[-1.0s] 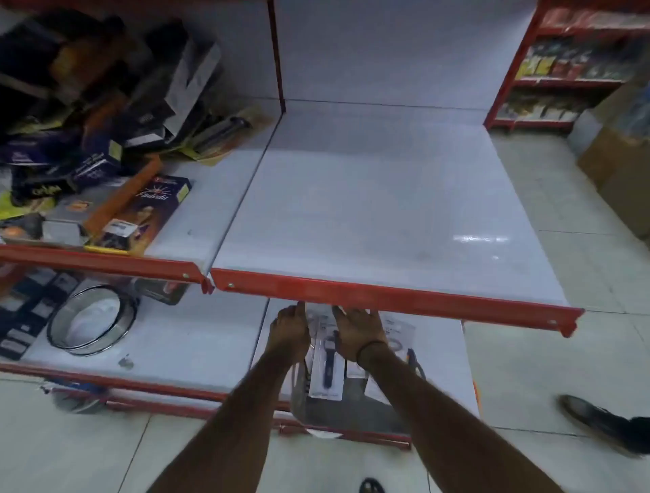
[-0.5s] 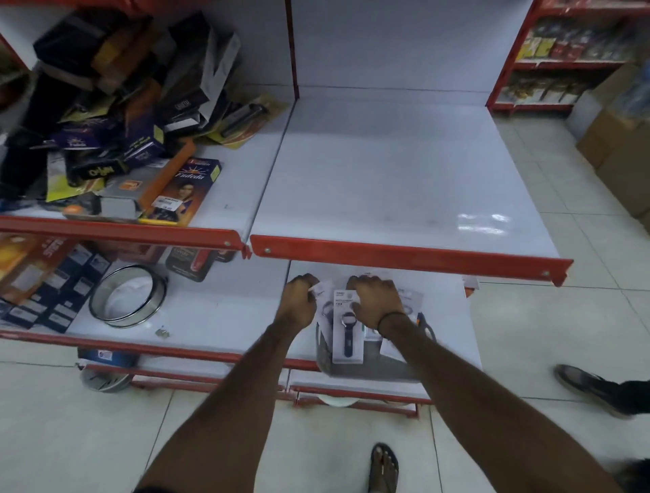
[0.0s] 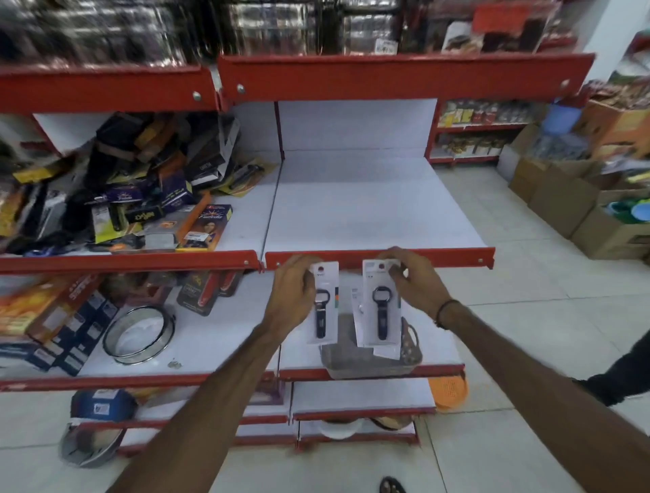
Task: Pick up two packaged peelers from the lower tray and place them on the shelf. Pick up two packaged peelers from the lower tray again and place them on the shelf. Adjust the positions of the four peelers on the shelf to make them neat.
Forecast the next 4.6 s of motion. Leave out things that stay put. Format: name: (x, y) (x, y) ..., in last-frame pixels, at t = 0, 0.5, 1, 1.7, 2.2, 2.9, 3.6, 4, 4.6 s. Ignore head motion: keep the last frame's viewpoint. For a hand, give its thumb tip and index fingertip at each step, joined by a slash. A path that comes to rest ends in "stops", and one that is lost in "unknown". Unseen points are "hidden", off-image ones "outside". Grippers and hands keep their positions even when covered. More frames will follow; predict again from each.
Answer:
packaged dark peeler: (322, 304) (321, 208) (318, 231) (325, 229) stops
packaged dark peeler: (382, 303) (375, 203) (360, 227) (365, 232) stops
packaged white peeler: hidden (366, 316) (366, 316) (366, 316) (366, 316) (369, 322) (387, 259) (403, 204) (400, 231)
packaged white peeler: hidden (389, 327) (389, 327) (389, 327) (391, 325) (388, 329) (436, 256) (446, 194) (432, 233)
left hand: (302, 272)/(318, 261) (303, 176)/(317, 172) (308, 203)/(318, 199) (348, 262)/(351, 257) (369, 321)/(366, 301) (361, 302)/(363, 294) (380, 210)/(388, 207) (384, 170)/(393, 165) (370, 199)/(366, 188)
right hand: (394, 268)/(381, 262) (394, 169)/(379, 165) (369, 195)/(354, 194) (390, 261)/(393, 265) (400, 311)/(404, 297) (397, 304)/(392, 298) (449, 212)/(435, 212) (455, 163)/(440, 161) (409, 197)/(407, 187)

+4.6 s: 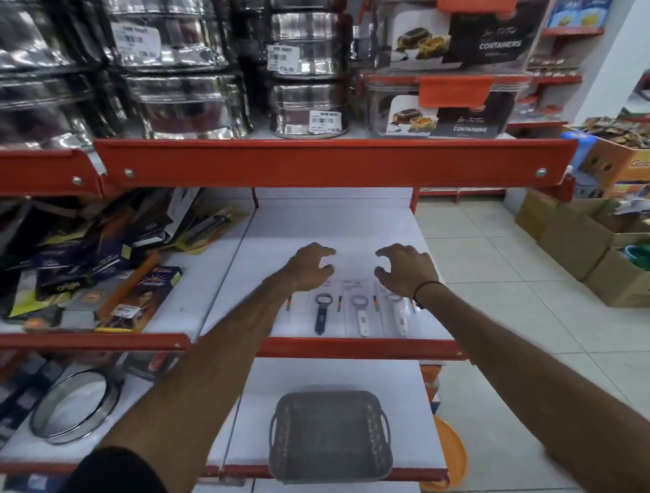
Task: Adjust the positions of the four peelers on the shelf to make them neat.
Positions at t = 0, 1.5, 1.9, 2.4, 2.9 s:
packaged dark peeler: (284, 311) (270, 312) (271, 317) (271, 317) hidden
packaged dark peeler: (322, 309) (304, 310) (305, 311) stops
packaged white peeler: (361, 310) (361, 310) (357, 310) (341, 310) (341, 311)
left hand: (332, 269)/(331, 254) (293, 314)/(295, 279) (304, 330)/(304, 295) (304, 330)/(307, 294) (344, 325)/(336, 294)
right hand: (377, 269)/(378, 254) (325, 318)/(329, 278) (356, 332)/(356, 295) (337, 331)/(342, 295) (399, 322)/(395, 283)

